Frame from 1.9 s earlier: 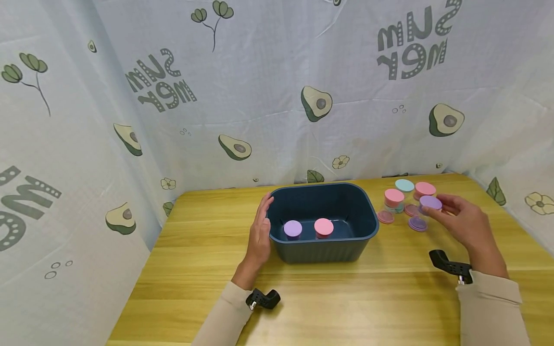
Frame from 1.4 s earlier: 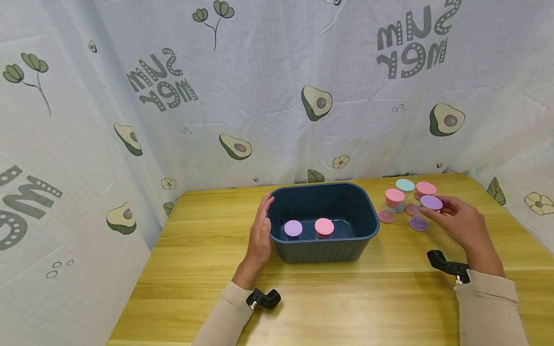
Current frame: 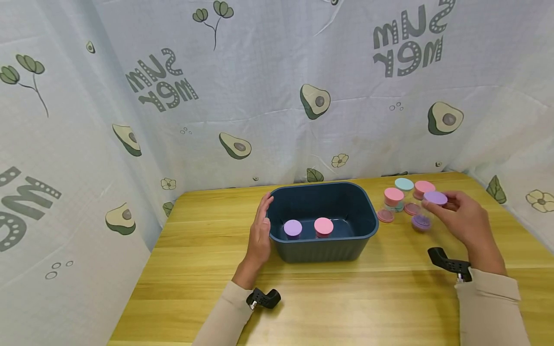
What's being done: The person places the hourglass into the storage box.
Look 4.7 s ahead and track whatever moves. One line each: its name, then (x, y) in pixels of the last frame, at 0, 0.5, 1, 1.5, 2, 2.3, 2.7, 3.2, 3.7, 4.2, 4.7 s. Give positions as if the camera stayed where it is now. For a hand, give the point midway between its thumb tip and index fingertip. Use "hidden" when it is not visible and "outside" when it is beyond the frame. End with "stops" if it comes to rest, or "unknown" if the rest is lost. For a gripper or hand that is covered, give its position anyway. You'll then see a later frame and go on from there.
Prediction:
purple hourglass: (428, 210) (429, 204) (424, 199) (419, 197) (411, 193) (405, 194) (399, 197) (393, 199) (384, 196) (365, 200) (362, 206)
right hand: (446, 202) (446, 196) (440, 190) (435, 187) (429, 181) (421, 183) (413, 186) (408, 188) (398, 187) (378, 191) (373, 196)

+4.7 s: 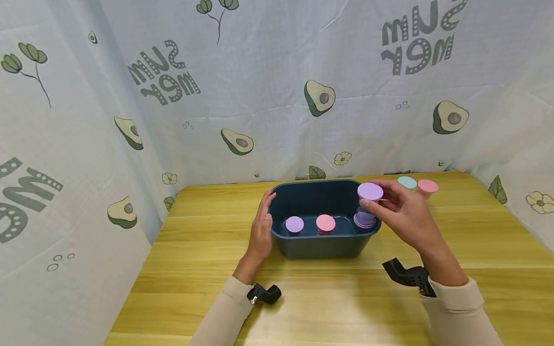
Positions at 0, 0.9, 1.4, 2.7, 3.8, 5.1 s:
purple hourglass: (367, 206) (361, 216) (354, 219) (350, 222) (348, 229) (351, 226)
right hand: (379, 196) (372, 208) (366, 213) (362, 220) (359, 231) (360, 207)

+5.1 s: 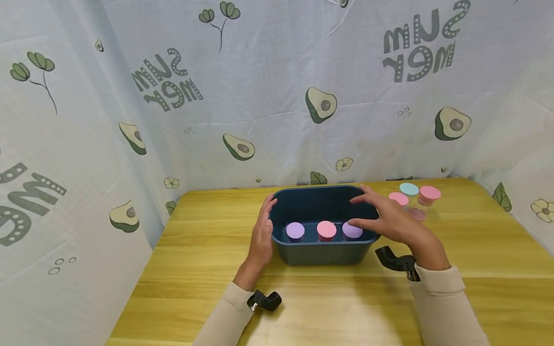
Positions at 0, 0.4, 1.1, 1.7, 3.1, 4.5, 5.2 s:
pink hourglass: (398, 200) (398, 200) (398, 200) (398, 200) (395, 213) (390, 208) (391, 203)
right hand: (361, 214) (379, 198) (402, 195) (409, 194) (408, 200) (406, 202) (407, 196)

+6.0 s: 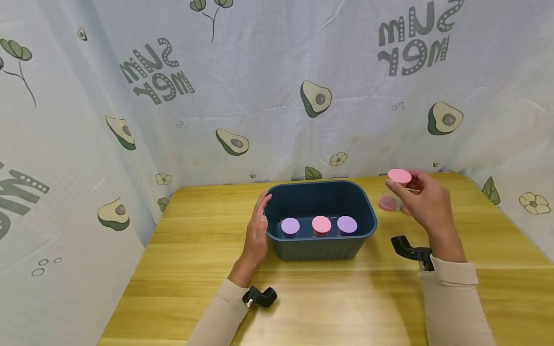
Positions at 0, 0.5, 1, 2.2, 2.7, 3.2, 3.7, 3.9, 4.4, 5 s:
pink hourglass: (394, 190) (397, 193) (394, 188) (343, 181) (320, 187) (306, 194) (298, 202) (298, 202) (292, 206) (291, 208)
right hand: (410, 180) (413, 182) (410, 176) (356, 168) (332, 175) (316, 182) (308, 191) (307, 192) (302, 197) (300, 203)

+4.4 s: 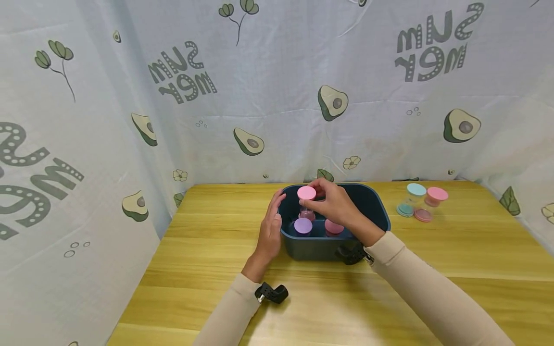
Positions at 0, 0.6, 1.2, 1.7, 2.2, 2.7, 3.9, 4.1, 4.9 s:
right hand: (316, 196) (314, 202) (312, 206) (316, 210) (317, 208) (315, 208) (320, 197) (322, 198) (339, 200)

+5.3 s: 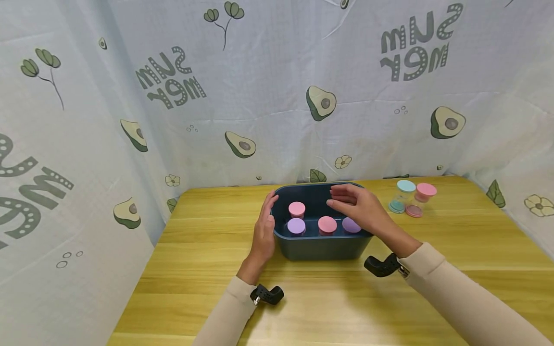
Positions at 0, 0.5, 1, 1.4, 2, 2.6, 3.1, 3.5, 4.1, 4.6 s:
right hand: (341, 197) (355, 195) (373, 191) (385, 183) (403, 173) (413, 172) (415, 176) (414, 183) (416, 191) (416, 192)

